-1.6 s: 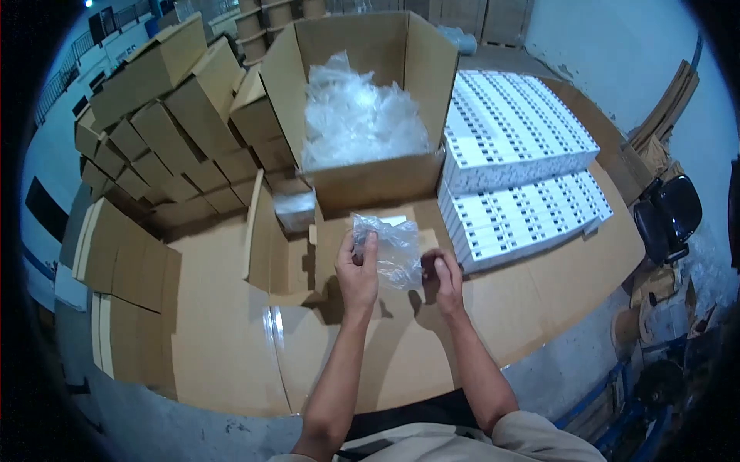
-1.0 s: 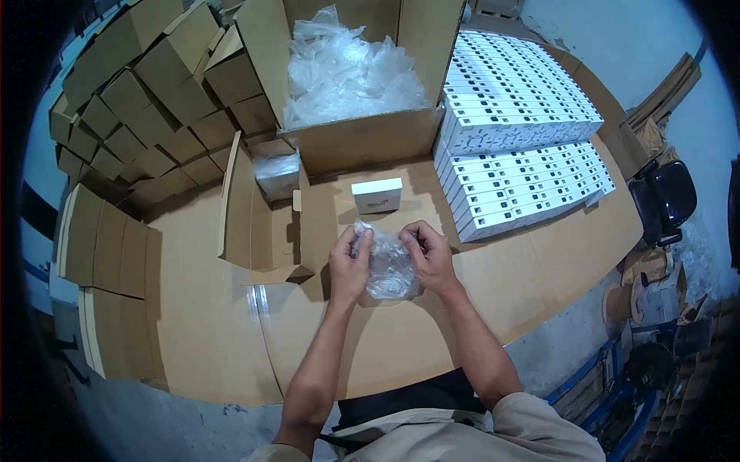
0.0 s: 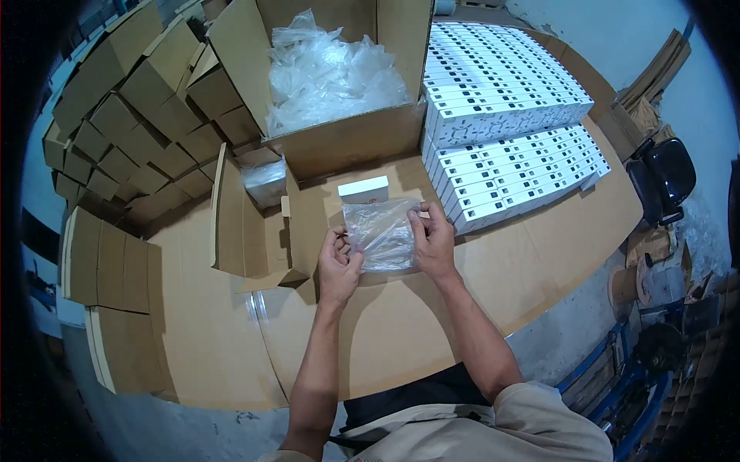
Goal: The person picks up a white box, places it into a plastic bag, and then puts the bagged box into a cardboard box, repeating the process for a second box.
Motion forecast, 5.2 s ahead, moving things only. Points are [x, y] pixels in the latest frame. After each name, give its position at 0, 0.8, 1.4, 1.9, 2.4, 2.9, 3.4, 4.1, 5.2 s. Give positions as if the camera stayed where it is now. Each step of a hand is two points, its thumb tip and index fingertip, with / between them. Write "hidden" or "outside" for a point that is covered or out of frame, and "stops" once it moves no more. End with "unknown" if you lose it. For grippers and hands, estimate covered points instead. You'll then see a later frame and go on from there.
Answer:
clear plastic bag: [382, 236] [374, 235] [384, 235] [372, 252] [378, 259] [381, 260] [376, 264] [372, 266] [373, 245]
left hand: [359, 249]/[351, 229] [346, 238]/[349, 246] [349, 232]/[354, 235] [351, 235]/[348, 235] [377, 249]/[358, 236] [380, 249]/[360, 238] [372, 255]/[360, 239] [380, 257]/[365, 235] [380, 254]/[360, 242]
right hand: [411, 213]/[413, 214] [415, 222]/[399, 210] [412, 212]/[407, 219] [392, 224]/[392, 235] [389, 236]/[393, 220] [388, 238]/[389, 229] [385, 254]/[390, 243] [359, 249]/[349, 241] [390, 200]/[381, 181]

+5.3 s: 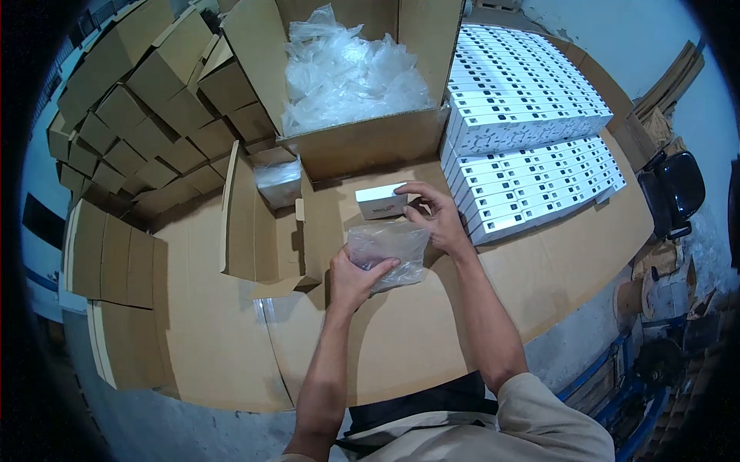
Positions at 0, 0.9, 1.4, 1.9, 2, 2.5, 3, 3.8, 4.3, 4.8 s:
clear plastic bag: [388, 252] [387, 252] [388, 256] [387, 259] [387, 259] [385, 266] [384, 263] [382, 249] [383, 229] [374, 224]
small white box: [382, 201] [395, 182] [388, 209] [392, 219] [392, 223] [389, 223] [376, 219] [385, 251] [386, 233] [379, 227]
left hand: [395, 262]/[375, 247] [395, 260]/[374, 244] [394, 260]/[373, 246] [393, 261]/[374, 247] [393, 261]/[374, 247] [366, 237]/[371, 237] [343, 232]/[361, 234] [339, 229]/[363, 222] [339, 216]/[365, 210] [360, 220]/[356, 208]
right hand: [405, 210]/[398, 192] [424, 197]/[433, 189] [420, 206]/[427, 200] [420, 207]/[426, 202] [418, 209]/[425, 202] [409, 212]/[412, 197] [397, 240]/[396, 190] [403, 234]/[403, 229] [407, 212]/[410, 194] [396, 227]/[397, 202]

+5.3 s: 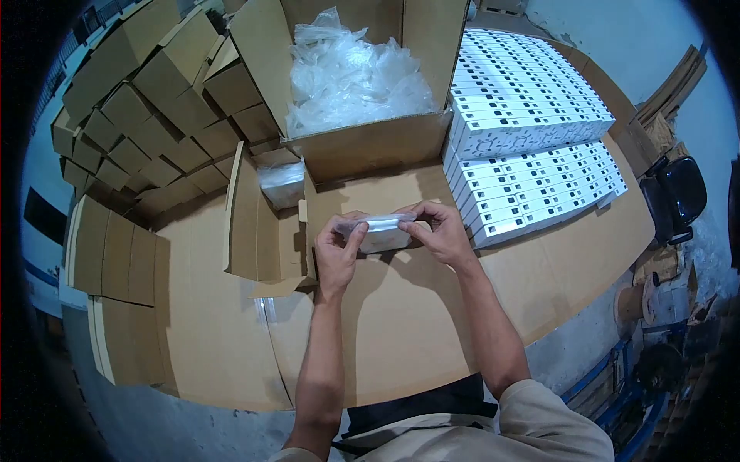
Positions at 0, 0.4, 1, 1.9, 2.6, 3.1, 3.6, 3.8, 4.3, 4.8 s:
clear plastic bag: [380, 231] [379, 229] [378, 229] [388, 231] [384, 233] [383, 223] [313, 175] [278, 172] [271, 183] [277, 189]
small white box: [383, 233] [384, 234] [383, 233] [392, 232] [386, 234] [390, 225] [320, 177] [284, 175] [278, 185] [281, 194]
left hand: [363, 226]/[361, 225] [362, 220]/[357, 223] [362, 218]/[350, 215] [383, 237]/[382, 223] [373, 238]/[362, 216] [372, 267]/[335, 230] [378, 348]/[362, 313] [377, 353]/[363, 320] stops
right hand: [401, 223]/[404, 225] [404, 217]/[409, 221] [399, 236]/[389, 219] [404, 235]/[400, 217] [408, 236]/[402, 214] [413, 225]/[411, 211] [353, 188]/[353, 168] [314, 182]/[312, 163] [301, 184]/[291, 174] [300, 195]/[290, 187]

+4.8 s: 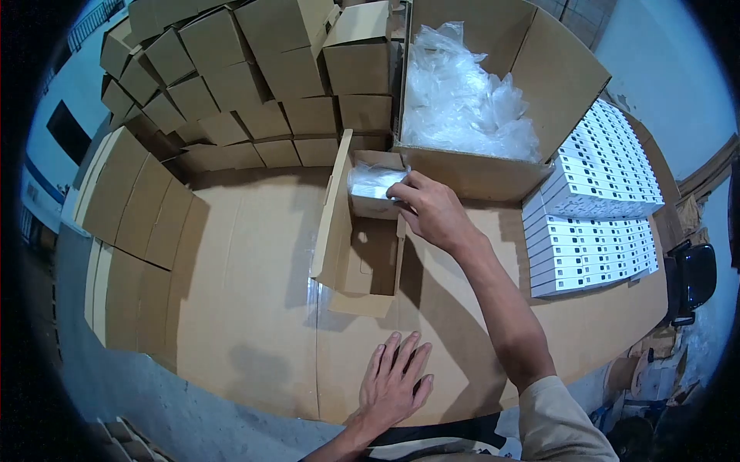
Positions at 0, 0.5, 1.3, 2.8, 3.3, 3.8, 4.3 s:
small white box: [635, 277] [635, 277] [635, 277] [640, 282] [635, 311] [603, 274] [491, 239]
left hand: [429, 379]/[426, 348] [430, 379]/[427, 348] [467, 283]/[467, 256] [464, 257]/[460, 234] [469, 261]/[467, 237] [465, 261]/[466, 238] [455, 235]/[460, 227]
right hand: [402, 207]/[394, 196] [406, 205]/[394, 198] [550, 252]/[553, 221] [649, 291]/[656, 280] [638, 319]/[645, 312] [610, 286]/[622, 271] [502, 251]/[513, 235]

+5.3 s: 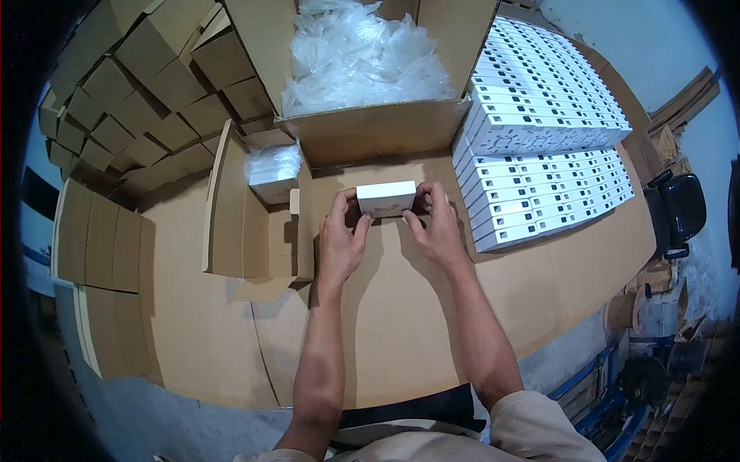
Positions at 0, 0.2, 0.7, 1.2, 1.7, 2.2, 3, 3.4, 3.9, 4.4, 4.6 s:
clear plastic bag: hidden hidden hidden hidden hidden [389, 26] [389, 235] [392, 253] [396, 252] [396, 228] [392, 231]
left hand: [365, 215]/[358, 194] [364, 216]/[358, 195] [344, 219]/[330, 180] [398, 83]/[394, 72] [420, 66]/[427, 48] [401, 19]/[400, 26] [379, 233]/[371, 213] [380, 245]/[377, 236] [362, 235]/[363, 233] [352, 233]/[350, 228] [352, 238]/[349, 231]
right hand: [406, 213]/[418, 193] [407, 213]/[418, 191] [422, 217]/[424, 182] [424, 218]/[425, 184] [425, 218]/[423, 186] [422, 218]/[422, 187] [429, 230]/[431, 213] [393, 260]/[400, 233] [412, 239]/[424, 234] [414, 251]/[420, 230] [420, 244]/[422, 224]

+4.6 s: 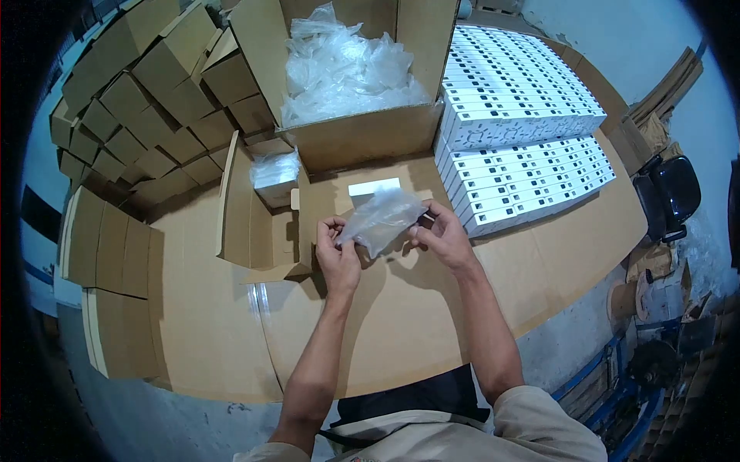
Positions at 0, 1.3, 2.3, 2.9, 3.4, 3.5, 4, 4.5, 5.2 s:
clear plastic bag: [382, 221] [389, 249] [385, 241] [375, 237] [382, 243] [382, 244] [384, 252] stops
left hand: [346, 230]/[344, 224] [375, 233]/[377, 235] [365, 223]/[370, 226] [341, 221]/[348, 224] [350, 222]/[356, 227] [367, 223]/[362, 222] [388, 240]/[369, 225] [387, 239]/[369, 228] [397, 250]/[378, 230]
right hand: [407, 229]/[407, 213] [402, 226]/[396, 218] [411, 212]/[410, 207] [404, 218]/[404, 223] [412, 211]/[410, 225] [411, 211]/[409, 225] [400, 225]/[404, 213] [401, 233]/[404, 226] [388, 237]/[389, 228]

